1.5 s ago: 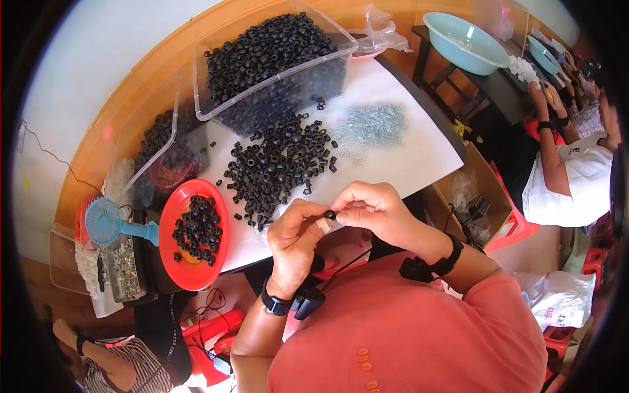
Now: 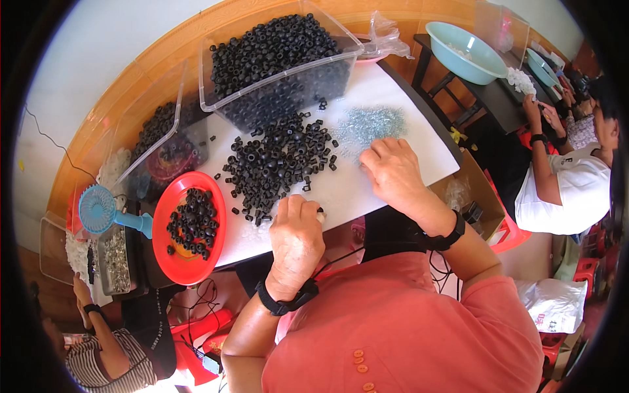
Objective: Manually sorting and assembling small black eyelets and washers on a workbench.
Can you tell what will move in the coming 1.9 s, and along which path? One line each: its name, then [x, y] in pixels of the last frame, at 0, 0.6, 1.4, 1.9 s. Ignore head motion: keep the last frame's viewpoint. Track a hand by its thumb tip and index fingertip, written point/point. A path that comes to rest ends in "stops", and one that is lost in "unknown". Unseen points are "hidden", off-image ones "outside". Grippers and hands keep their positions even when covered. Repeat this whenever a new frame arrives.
right hand: [370, 167]/[368, 164] [366, 172]/[362, 167] [375, 169]/[371, 165] [383, 167]/[377, 163]

